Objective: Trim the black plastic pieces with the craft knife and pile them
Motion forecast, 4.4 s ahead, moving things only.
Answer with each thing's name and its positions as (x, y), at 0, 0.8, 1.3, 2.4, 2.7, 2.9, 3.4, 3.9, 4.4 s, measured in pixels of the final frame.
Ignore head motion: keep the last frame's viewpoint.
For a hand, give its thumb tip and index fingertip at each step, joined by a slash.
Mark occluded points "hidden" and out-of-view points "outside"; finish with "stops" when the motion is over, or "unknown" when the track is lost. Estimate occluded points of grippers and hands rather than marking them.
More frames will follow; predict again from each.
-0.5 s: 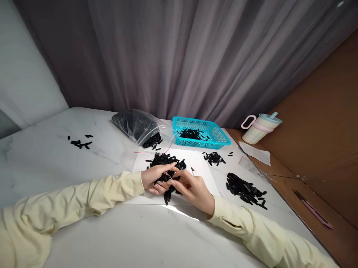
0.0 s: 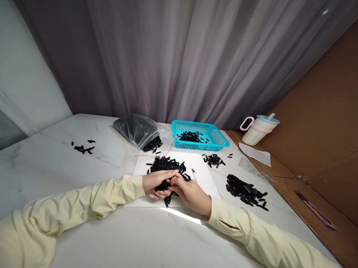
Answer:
handful of black plastic pieces: (162, 185) (164, 180) (160, 175) (162, 195) (162, 193) (163, 195) (161, 192) (164, 188) (163, 188)
small black plastic piece: (169, 182) (178, 179) (183, 177) (180, 189) (179, 187) (179, 186) (176, 183) (179, 184) (178, 187)
left hand: (180, 171)/(181, 184) (177, 175)/(179, 178) (173, 168)/(172, 173) (179, 188)/(178, 200) (180, 188)/(178, 197) (180, 188)/(173, 197) (179, 187)/(168, 195) (180, 178)/(175, 192) (179, 183)/(174, 191)
right hand: (173, 186)/(170, 186) (179, 181)/(175, 182) (185, 176)/(185, 182) (184, 184)/(185, 192) (182, 187)/(179, 183) (179, 193)/(176, 183) (185, 183)/(178, 180) (183, 186)/(181, 189) (183, 187)/(179, 188)

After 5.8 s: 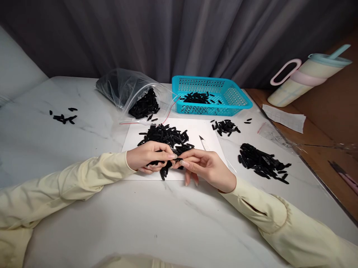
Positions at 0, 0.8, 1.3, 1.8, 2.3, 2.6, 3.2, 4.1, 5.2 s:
left hand: (178, 156)/(172, 162) (178, 157)/(171, 161) (176, 155)/(171, 162) (176, 154)/(172, 162) (175, 149)/(179, 157) (175, 145)/(177, 156) (177, 151)/(178, 154) (176, 146)/(178, 152) (176, 151)/(166, 162)

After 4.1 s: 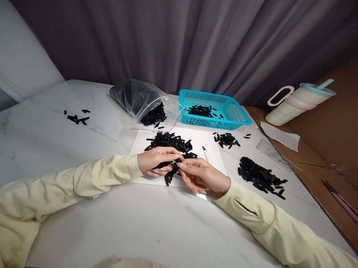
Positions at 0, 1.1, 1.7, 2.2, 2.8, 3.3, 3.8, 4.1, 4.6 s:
small black plastic piece: (177, 161) (180, 163) (180, 159) (181, 157) (182, 158) (184, 157) (181, 156) stops
left hand: (182, 154)/(183, 160) (183, 159)/(172, 168) (183, 153)/(173, 164) (182, 149)/(170, 164) (183, 154)/(171, 167) (183, 155)/(173, 167) (182, 152)/(174, 165) (183, 152)/(175, 167) (182, 149)/(170, 167)
right hand: (179, 163)/(186, 178) (181, 167)/(181, 168) (185, 163)/(184, 156) (187, 160)/(182, 156) (187, 159)/(181, 156) (187, 160)/(181, 155) (186, 158)/(182, 157) (185, 157)/(183, 158) (185, 162)/(182, 160)

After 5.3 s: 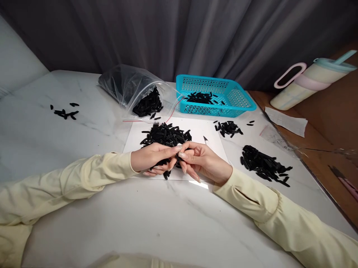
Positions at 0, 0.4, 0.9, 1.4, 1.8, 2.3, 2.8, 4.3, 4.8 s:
handful of black plastic pieces: (162, 162) (159, 162) (159, 161) (159, 162) (158, 161) (158, 165) (159, 166) (159, 172) (161, 163)
small black plastic piece: (178, 154) (180, 148) (180, 151) (179, 152) (179, 151) (180, 153) (180, 155) (180, 158) (180, 167)
left hand: (182, 147)/(171, 167) (181, 150)/(171, 164) (179, 148)/(171, 162) (177, 146)/(171, 164) (178, 145)/(171, 164) (178, 151)/(172, 167) (178, 152)/(172, 169) (183, 164)/(178, 176) (181, 173)/(177, 183)
right hand: (180, 154)/(182, 156) (183, 146)/(183, 160) (183, 150)/(181, 163) (184, 149)/(183, 163) (183, 149)/(184, 164) (183, 152)/(184, 166) (183, 153)/(185, 168) (180, 153)/(184, 171) (210, 139)/(217, 144)

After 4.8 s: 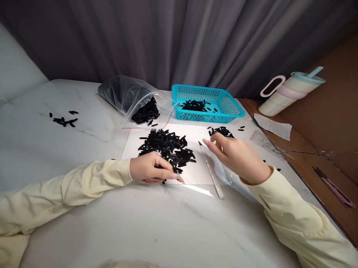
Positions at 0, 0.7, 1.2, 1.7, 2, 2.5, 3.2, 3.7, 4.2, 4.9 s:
white craft knife: (211, 170) (215, 146) (234, 148) (245, 160) (262, 170) (249, 168) (250, 175) (255, 179) (252, 206) (256, 203)
left hand: (177, 177)/(173, 187) (177, 176)/(178, 183) (176, 177)/(179, 182) (178, 177)/(183, 180) (178, 176)/(184, 177) (177, 176)/(186, 175) (177, 176)/(172, 185) (177, 176)/(172, 185) (178, 174)/(166, 183) (179, 173)/(164, 181)
right hand: (204, 144)/(210, 148) (227, 147)/(220, 140) (203, 155)/(209, 165) (205, 166)/(210, 173) (200, 168)/(206, 173) (196, 174)/(202, 176) (190, 173)/(205, 182) (189, 173)/(202, 183) (187, 174)/(196, 185) (188, 172)/(192, 180)

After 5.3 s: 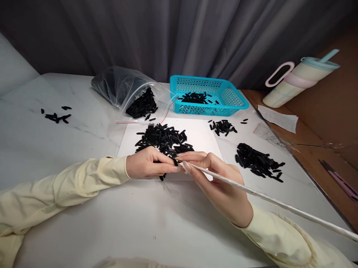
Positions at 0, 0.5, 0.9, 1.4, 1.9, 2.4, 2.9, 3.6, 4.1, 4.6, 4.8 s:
white craft knife: (263, 197) (257, 209) (254, 163) (255, 169) (263, 189) (265, 188) (230, 213) (234, 213) (232, 213) (248, 163) (253, 170)
left hand: (178, 169)/(166, 180) (176, 174)/(171, 186) (177, 171)/(181, 180) (176, 171)/(168, 182) (176, 171)/(179, 180) (176, 170)/(176, 181) (177, 170)/(163, 178) (177, 170)/(166, 180) (176, 175)/(171, 186) stops
right hand: (189, 167)/(194, 175) (192, 165)/(195, 175) (190, 160)/(205, 171) (186, 166)/(201, 176) (187, 168)/(198, 179) (187, 169)/(195, 178) (187, 170)/(178, 167) (187, 168)/(182, 175) (188, 168)/(182, 173) (187, 165)/(205, 175) (185, 168)/(200, 178)

